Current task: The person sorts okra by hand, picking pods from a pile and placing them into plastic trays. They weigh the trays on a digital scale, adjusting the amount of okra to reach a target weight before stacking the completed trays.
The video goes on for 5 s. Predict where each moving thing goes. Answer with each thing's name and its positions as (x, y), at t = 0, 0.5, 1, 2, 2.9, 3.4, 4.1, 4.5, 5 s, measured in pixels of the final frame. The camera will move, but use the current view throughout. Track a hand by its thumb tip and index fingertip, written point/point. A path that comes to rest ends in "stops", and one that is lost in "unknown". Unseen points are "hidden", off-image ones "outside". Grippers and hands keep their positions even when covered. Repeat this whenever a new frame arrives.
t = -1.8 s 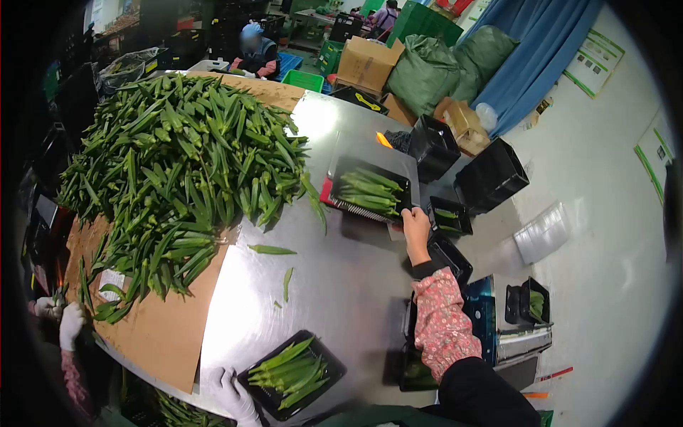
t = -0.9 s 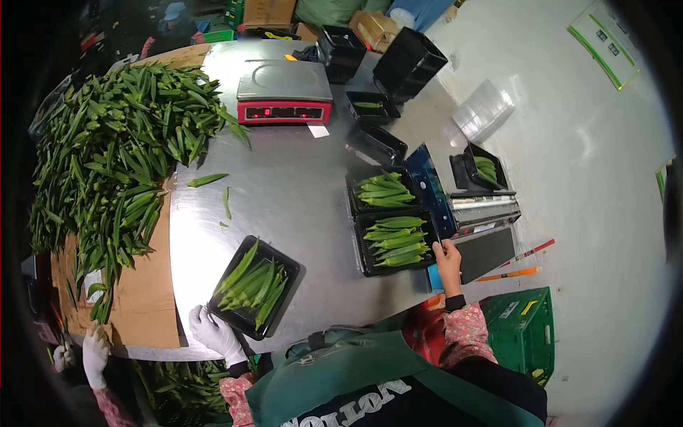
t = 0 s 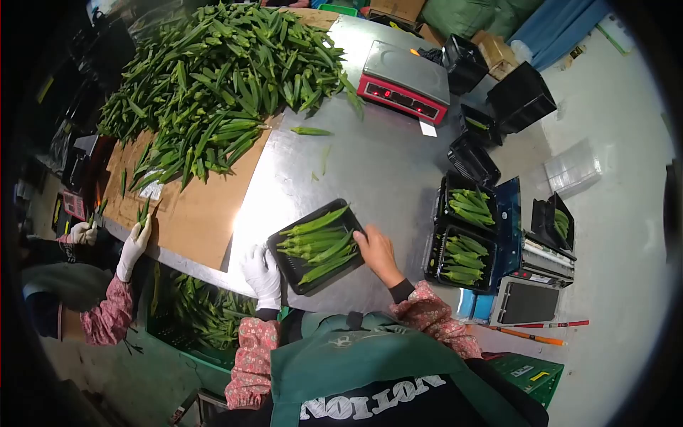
black tray of okra: (318, 246) (419, 226) (476, 204) (475, 192) stops
black plastic tray: (474, 161) (474, 161) (474, 161) (470, 157) (493, 128) (319, 221) (332, 251) stops
bunch of okra pods: hidden hidden hidden hidden hidden hidden hidden (256, 156) (219, 219)
left hand: (267, 254)/(263, 246) (269, 252)/(268, 247) (270, 252)/(271, 248) (268, 252)/(269, 245) (268, 252)/(269, 245) (261, 255)/(237, 241) (269, 248)/(265, 252) (261, 245)/(260, 243) (217, 222)/(227, 211)
right hand: (356, 233)/(365, 236) (464, 230)/(464, 241) (507, 216)/(510, 223) (465, 170)/(466, 166) (504, 130)/(505, 122) (328, 255)/(318, 250) (232, 133)/(229, 121) (269, 161)/(265, 164) (248, 142)/(245, 126)

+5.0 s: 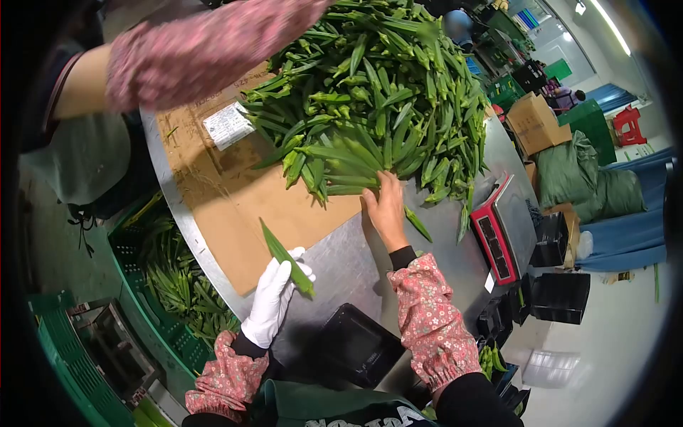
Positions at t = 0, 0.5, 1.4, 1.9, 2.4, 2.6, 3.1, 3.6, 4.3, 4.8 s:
bunch of okra pods: (287, 259) (287, 258) (299, 268) (321, 264) (295, 273) (296, 269) (316, 282) (336, 302) (348, 349) (351, 344)
pair of okra pods: hidden hidden hidden hidden hidden hidden (406, 263) (394, 309) (362, 350) hidden
left hand: (286, 265)/(299, 254) (298, 265)/(306, 253) (304, 266)/(314, 259) (328, 263)/(338, 251) (297, 268)/(306, 258) (298, 265)/(308, 254) (325, 288)/(337, 273) (336, 320)/(356, 298) (355, 370)/(366, 355) (355, 374)/(372, 379)
right hand: (367, 192)/(378, 173) (380, 242)/(370, 248) (376, 215)/(380, 212) (359, 276)/(353, 286) (356, 171)/(373, 148) (364, 176)/(377, 157) (425, 249)/(403, 235) (411, 293)/(389, 281) (365, 354)/(353, 332) (380, 343)/(376, 334)

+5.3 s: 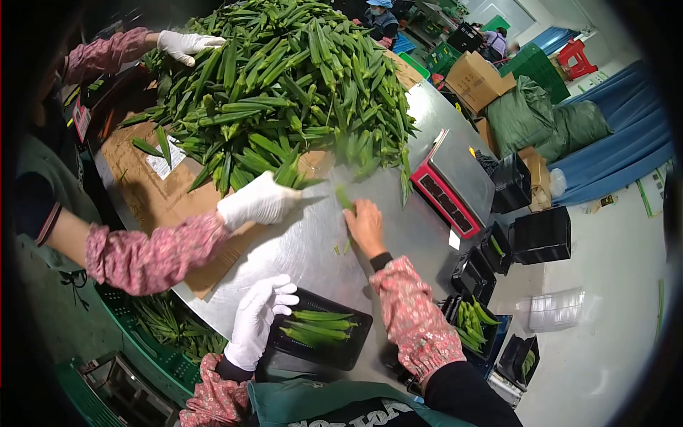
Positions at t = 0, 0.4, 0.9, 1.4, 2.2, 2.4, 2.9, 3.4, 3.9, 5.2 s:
single okra pod: (345, 200) (230, 282) hidden hidden hidden hidden hidden hidden hidden hidden
bunch of okra pods: hidden hidden hidden (257, 241) (254, 244) (249, 248) (247, 256) (249, 272) (228, 289) (318, 315)
left hand: (267, 287)/(284, 280) (239, 290)/(237, 273) (229, 326)/(229, 312) (245, 240)/(254, 228) (238, 232)/(244, 216) (236, 232)/(244, 219) (212, 240)/(237, 224) (227, 265)/(239, 250) (208, 279)/(219, 267) (324, 338)/(333, 327)
right hand: (345, 214)/(354, 204) (278, 294)/(275, 276) (292, 165)/(298, 158) (267, 247)/(271, 237) (256, 234)/(260, 221) (262, 221)/(265, 207) (279, 194)/(284, 198) (262, 254)/(269, 252) (277, 177)/(281, 166) (323, 356)/(309, 310)

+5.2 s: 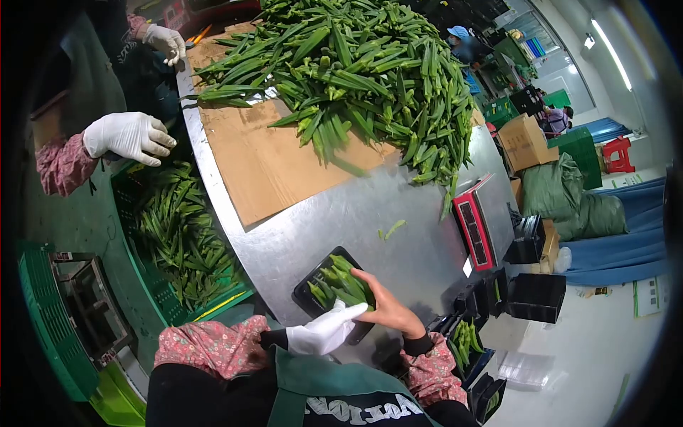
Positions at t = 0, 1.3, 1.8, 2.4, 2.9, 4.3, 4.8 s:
bunch of okra pods: (347, 283) (336, 298) (336, 298) (336, 298) (336, 298) (336, 298) hidden
bunch of okra pods: hidden (341, 172) (288, 197) (329, 207) (327, 221) (324, 215) (353, 289)
left hand: (357, 300)/(363, 295) (312, 203)/(315, 193) (288, 189)/(303, 187) (325, 199)/(335, 190) (322, 232)/(339, 204) (319, 214)/(330, 205) (348, 289)/(364, 284)
right hand: (350, 318)/(351, 271) (346, 186)/(354, 178) (330, 136)/(342, 123) (361, 217)/(343, 220) (360, 229)/(349, 233) (368, 228)/(350, 222) (385, 289)/(371, 284)

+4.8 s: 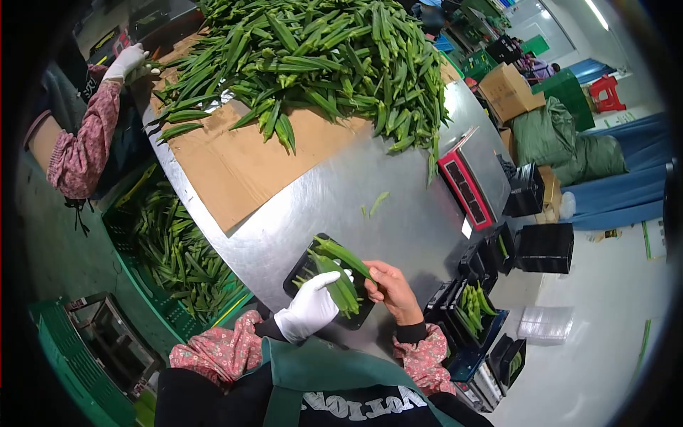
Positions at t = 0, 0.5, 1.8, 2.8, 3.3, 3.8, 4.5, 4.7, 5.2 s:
black plastic tray: (329, 281) (329, 281) (339, 283) (334, 281) (345, 274) (370, 250) (356, 262) (353, 262) (348, 267)
bunch of okra pods: (338, 274) (337, 275) (348, 257) stops
left hand: (332, 275)/(348, 268) (329, 311)/(345, 306) (315, 288)/(311, 272) (278, 261)/(279, 257) (189, 240)/(187, 227) (330, 250)/(333, 234) (319, 264)/(319, 259) (324, 261)/(324, 258) (322, 255)/(319, 256)
right hand: (372, 269)/(358, 265) (368, 292)/(370, 277) (371, 292)/(370, 290) (367, 299)/(369, 294) (373, 303)/(380, 293) (389, 282)/(396, 273) (378, 290)/(383, 282) (378, 292)/(382, 283) (371, 298)/(372, 291)

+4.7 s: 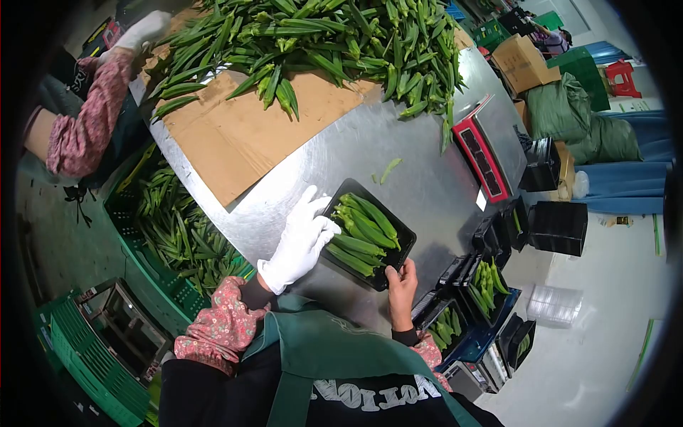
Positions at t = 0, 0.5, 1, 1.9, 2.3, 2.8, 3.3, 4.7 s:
black plastic tray: (363, 234) (357, 240) (354, 241) (345, 238) (346, 237) (347, 235) (347, 235) (518, 150)
single okra pod: (350, 259) (345, 265) (173, 279) hidden hidden hidden hidden hidden
long okra pod: hidden hidden hidden hidden (327, 152) (308, 223) (364, 256) hidden
left hand: (330, 235)/(331, 232) (329, 228)/(326, 229) (139, 236)/(151, 247) (333, 66)/(336, 62) (323, 148)/(331, 129) (312, 219)/(318, 183) (369, 264)/(360, 252) (282, 233)/(280, 221)
right hand: (389, 267)/(393, 257) (381, 274)/(383, 265) (382, 273)/(383, 263) (377, 263)/(382, 253) (378, 263)/(379, 252) (378, 261)/(379, 256) (378, 262)/(379, 256) (520, 194)/(513, 193)

